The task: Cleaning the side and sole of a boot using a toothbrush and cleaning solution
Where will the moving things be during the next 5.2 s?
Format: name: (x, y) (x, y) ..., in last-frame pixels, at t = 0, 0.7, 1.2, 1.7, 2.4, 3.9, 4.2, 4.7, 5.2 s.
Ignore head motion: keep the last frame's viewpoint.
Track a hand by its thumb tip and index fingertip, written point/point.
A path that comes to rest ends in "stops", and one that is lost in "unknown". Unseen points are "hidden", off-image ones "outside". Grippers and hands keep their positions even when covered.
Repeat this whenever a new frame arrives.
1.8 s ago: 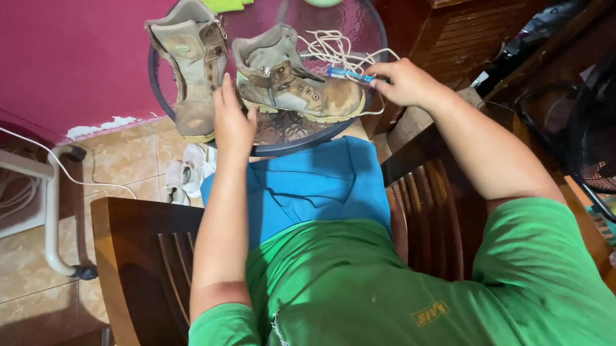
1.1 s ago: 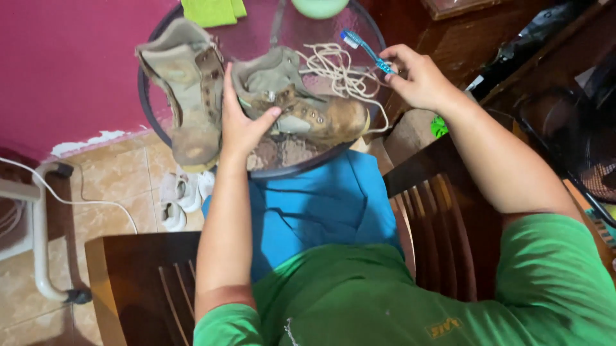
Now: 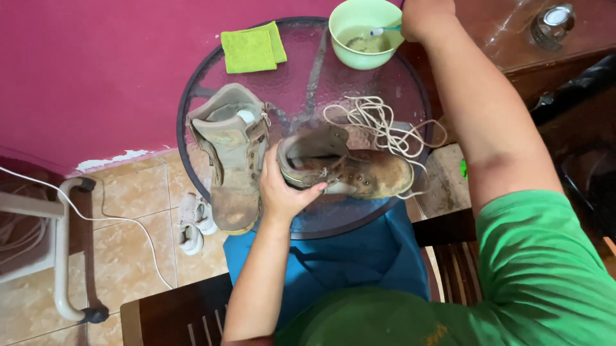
blue toothbrush: (387, 30) (411, 105) (404, 138) (392, 144) (412, 123) (415, 122) (398, 141) (413, 122) (410, 124)
tan boot with yellow sole: (340, 168) (329, 140) (332, 152) (329, 150) (330, 154) (324, 149) stops
left hand: (327, 184)/(281, 141) (319, 126)/(267, 127) (321, 141)/(273, 142) (311, 145)/(265, 147) (310, 147)/(268, 142) (304, 139)/(263, 139) stops
right hand: (409, 24)/(406, 27) (438, 128)/(433, 129) (423, 152)/(416, 144) (415, 156)/(411, 146) (435, 136)/(424, 126) (431, 138)/(424, 131) (413, 158)/(405, 147) (427, 139)/(419, 129) (428, 142)/(423, 131)

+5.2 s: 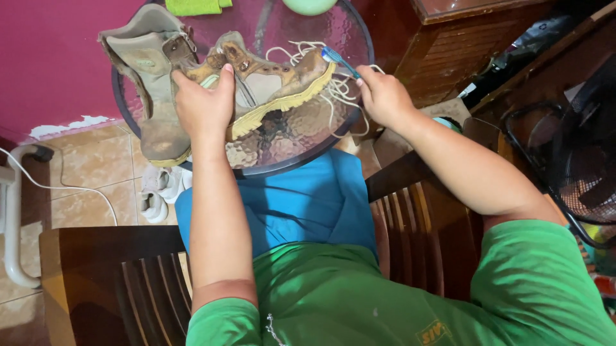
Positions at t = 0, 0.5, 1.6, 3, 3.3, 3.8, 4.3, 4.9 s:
blue toothbrush: (343, 63) (340, 64) (304, 97) (296, 73) (287, 82) (318, 64) (309, 70) (290, 100)
tan boot with yellow sole: (255, 86) (266, 90) (277, 92) (266, 84) (274, 85) (276, 85) (267, 85) (258, 85)
left hand: (226, 66)/(186, 74) (250, 87)/(194, 78) (267, 96)/(217, 81) (254, 110)/(207, 98) (257, 113)/(217, 94) (260, 112)/(218, 91) (244, 119)/(208, 102) (236, 108)/(201, 93)
right hand: (359, 82)/(356, 72) (357, 82)/(354, 74) (321, 111)/(314, 100) (319, 88)/(310, 74) (316, 98)/(307, 86) (336, 84)/(339, 85) (328, 92)/(330, 93) (311, 113)/(317, 110)

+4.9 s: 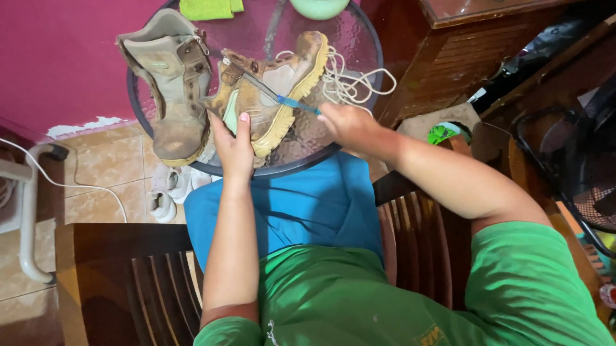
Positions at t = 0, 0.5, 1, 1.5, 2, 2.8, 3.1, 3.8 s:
blue toothbrush: (299, 106) (320, 83) (316, 82) (334, 64) (322, 80) (330, 67) (309, 98) (338, 68)
tan boot with yellow sole: (269, 91) (268, 91) (268, 89) (270, 87) (268, 89) (266, 90) (265, 100) (261, 112)
left hand: (247, 113)/(213, 98) (242, 115)/(216, 96) (242, 112)/(216, 96) (247, 113)/(213, 105) (247, 112)/(214, 101) (250, 111)/(217, 97) (242, 120)/(209, 102) (228, 132)/(211, 108)
right hand: (319, 119)/(325, 116) (344, 95)/(349, 98) (337, 98)/(332, 84) (351, 81)/(359, 84) (342, 95)/(352, 93) (348, 86)/(355, 86) (333, 107)/(337, 103) (357, 81)/(358, 82)

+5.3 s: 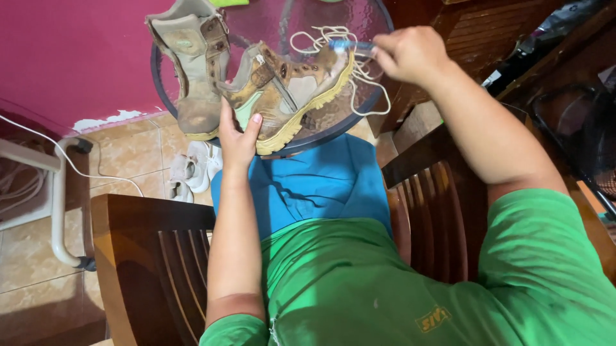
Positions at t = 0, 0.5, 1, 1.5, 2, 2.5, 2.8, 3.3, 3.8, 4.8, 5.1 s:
blue toothbrush: (352, 45) (347, 61) (358, 50) (355, 62) (341, 65) (315, 89) (322, 68) (316, 76) (326, 68) (321, 66) (312, 80)
tan boot with yellow sole: (287, 94) (285, 97) (285, 101) (281, 98) (278, 86) (270, 82) (271, 85) (274, 85) (289, 81) stops
left hand: (257, 112)/(231, 83) (254, 114)/(231, 89) (255, 119)/(229, 91) (248, 113)/(233, 90) (243, 104)/(228, 85) (242, 113)/(221, 98) (245, 110)/(219, 96) (252, 115)/(221, 101) (274, 107)/(237, 88) (268, 109)/(232, 90) (268, 109)/(233, 90)
right hand: (379, 45)/(381, 60) (373, 68)/(380, 71) (382, 61)/(384, 62) (375, 71)/(370, 72) (362, 79)/(359, 78) (335, 104)/(338, 103) (341, 85)/(346, 86) (331, 96)/(333, 95) (343, 89)/(343, 90) (339, 87)/(339, 90) (331, 102)/(331, 103)

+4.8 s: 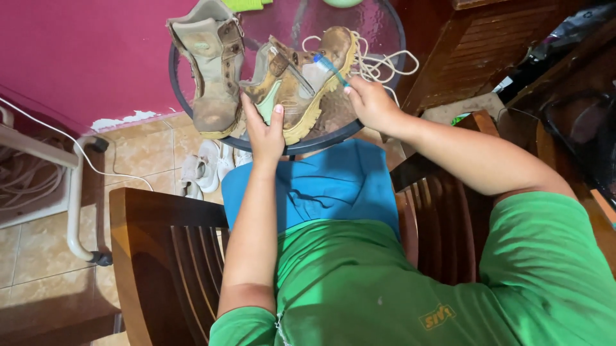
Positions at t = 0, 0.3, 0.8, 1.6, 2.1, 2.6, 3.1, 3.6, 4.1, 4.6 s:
blue toothbrush: (331, 69) (322, 82) (330, 68) (335, 82) (346, 89) (362, 84) (364, 79) (344, 75) (342, 79) (352, 68)
tan boot with yellow sole: (298, 83) (299, 81) (297, 82) (309, 91) (312, 95) (315, 100) (308, 95) (296, 85) stops
left hand: (279, 109)/(246, 91) (279, 110)/(246, 91) (280, 113)/(246, 95) (292, 120)/(256, 91) (295, 123)/(260, 92) (300, 125)/(264, 93) (289, 120)/(254, 95) (275, 109)/(245, 92) (276, 108)/(245, 93) (268, 112)/(244, 96)
right hand: (348, 90)/(348, 93) (340, 104)/(340, 105) (347, 89)/(345, 91) (352, 105)/(351, 100) (368, 108)/(367, 103) (383, 102)/(383, 99) (382, 98)/(380, 91) (364, 93)/(358, 88) (357, 103)/(353, 95) (366, 93)/(364, 90)

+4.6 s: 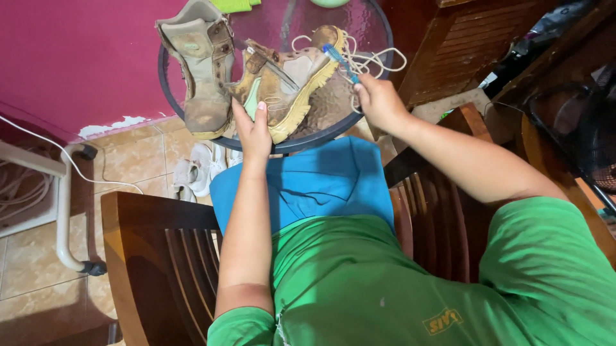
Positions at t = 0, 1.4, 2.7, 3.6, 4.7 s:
blue toothbrush: (342, 63) (354, 56) (335, 65) (344, 56) (324, 83)
right hand: (356, 88)/(354, 85) (370, 78)/(371, 85) (352, 87)/(351, 87) (366, 78)/(365, 72) (350, 99)/(345, 93)

